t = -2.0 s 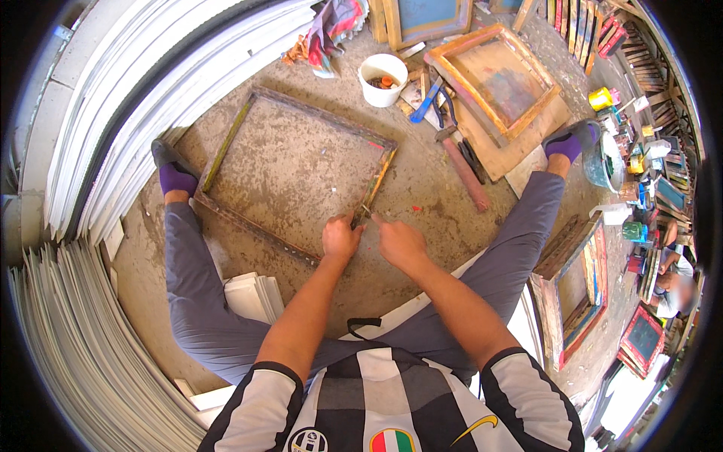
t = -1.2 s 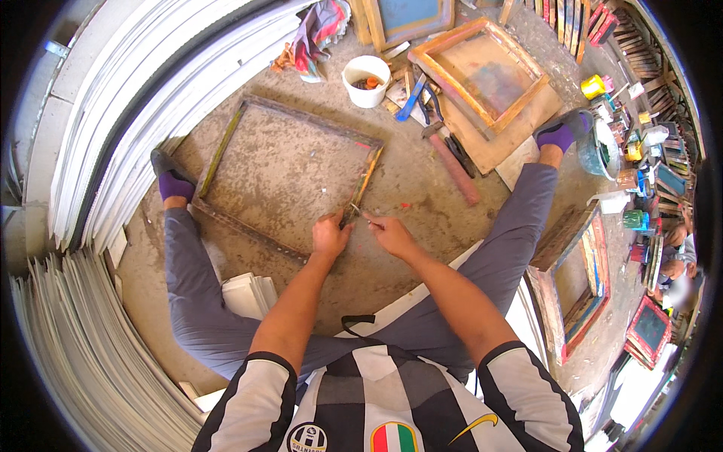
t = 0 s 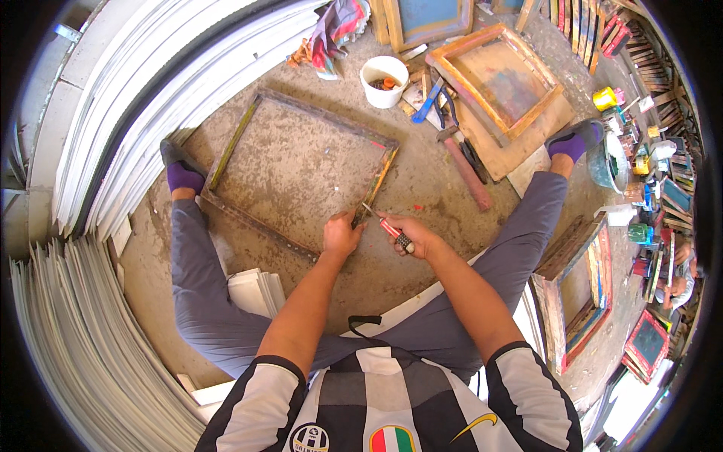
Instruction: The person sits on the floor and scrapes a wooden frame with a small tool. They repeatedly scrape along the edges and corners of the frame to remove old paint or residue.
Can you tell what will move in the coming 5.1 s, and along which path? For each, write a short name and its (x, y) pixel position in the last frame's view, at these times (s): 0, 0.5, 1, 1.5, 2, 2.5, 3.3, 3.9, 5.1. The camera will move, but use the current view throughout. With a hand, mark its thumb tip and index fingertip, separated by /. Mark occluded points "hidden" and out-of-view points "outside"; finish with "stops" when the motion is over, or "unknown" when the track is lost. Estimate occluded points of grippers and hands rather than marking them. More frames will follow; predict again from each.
left hand: (365, 226)/(355, 209) (359, 233)/(351, 216) (358, 233)/(352, 217) (358, 237)/(352, 218) (357, 234)/(351, 218) (357, 235)/(351, 216) (356, 235)/(351, 220) (359, 234)/(351, 216) (357, 200)/(350, 198)
right hand: (388, 220)/(378, 213) (386, 235)/(380, 221) (381, 236)/(378, 222) (378, 234)/(375, 223) (379, 237)/(377, 220) (374, 238)/(374, 219) (383, 236)/(378, 220) (385, 224)/(377, 218) (397, 215)/(381, 216)

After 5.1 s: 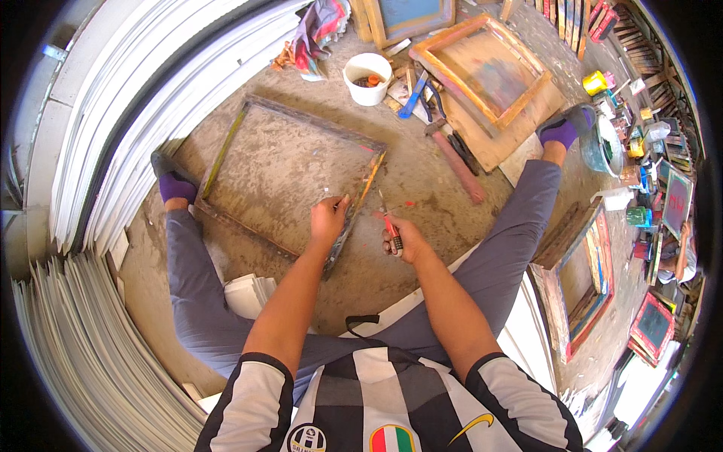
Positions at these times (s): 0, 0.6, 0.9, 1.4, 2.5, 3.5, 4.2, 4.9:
red-handled screwdriver: (390, 225) (386, 228) (386, 228) (378, 222) (381, 214) (377, 218) stops
left hand: (347, 200)/(341, 199) (347, 205)/(344, 205) (347, 205)/(344, 205) (349, 210)/(346, 203) (356, 227)/(345, 214) stops
right hand: (389, 213)/(374, 214) (381, 213)/(373, 218) (380, 213)/(376, 218) (377, 228)/(377, 211) (387, 222)/(379, 208) (382, 222)/(376, 210) (370, 221)/(370, 216) (379, 227)/(374, 213)

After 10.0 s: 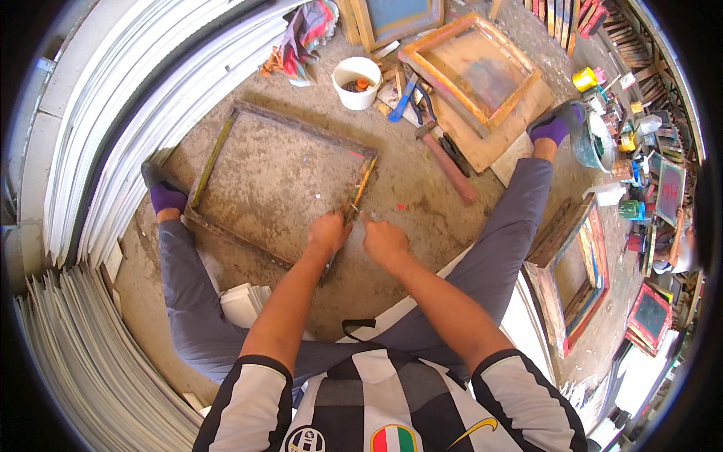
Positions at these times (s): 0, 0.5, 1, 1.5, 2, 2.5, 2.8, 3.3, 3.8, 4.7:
dark worn wooden frame: (280, 190) (283, 189) (280, 191) (280, 189) (282, 191) (281, 192) (280, 192) (282, 190) (281, 191) (295, 173)
red-handled screwdriver: (365, 218) (362, 216) (366, 220) (361, 215) (368, 222) (374, 235) (372, 224) (374, 231) (381, 214) (395, 222)
right hand: (372, 236)/(365, 213) (365, 235)/(363, 213) (369, 236)/(364, 217) (361, 218)/(355, 203) (375, 233)/(368, 214) (369, 228)/(364, 217) (375, 227)/(367, 213) (371, 219)/(364, 228) (381, 225)/(382, 229) (394, 230)/(399, 220)

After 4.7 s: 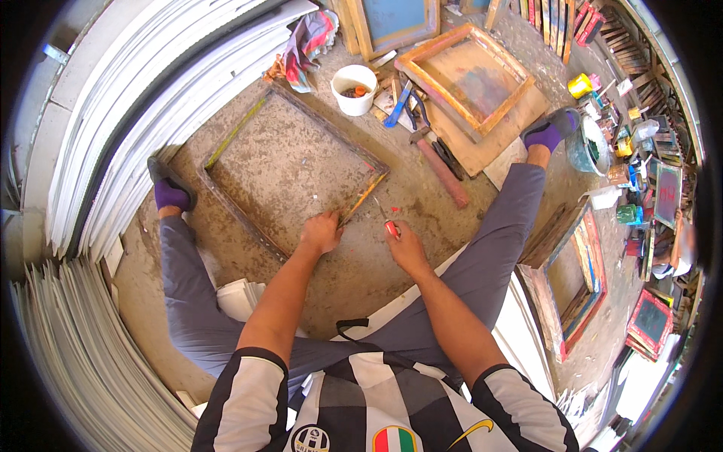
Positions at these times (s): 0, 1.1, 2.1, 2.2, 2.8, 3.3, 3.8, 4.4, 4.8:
red-handled screwdriver: (389, 224) (365, 226) stops
right hand: (388, 231)/(393, 222) (367, 232)/(366, 221) (366, 231)/(367, 222) (367, 231)/(367, 222) (368, 234)/(367, 222) (367, 233)/(368, 222) (366, 232)/(367, 222) (366, 232)/(367, 222) (363, 239)/(366, 227)

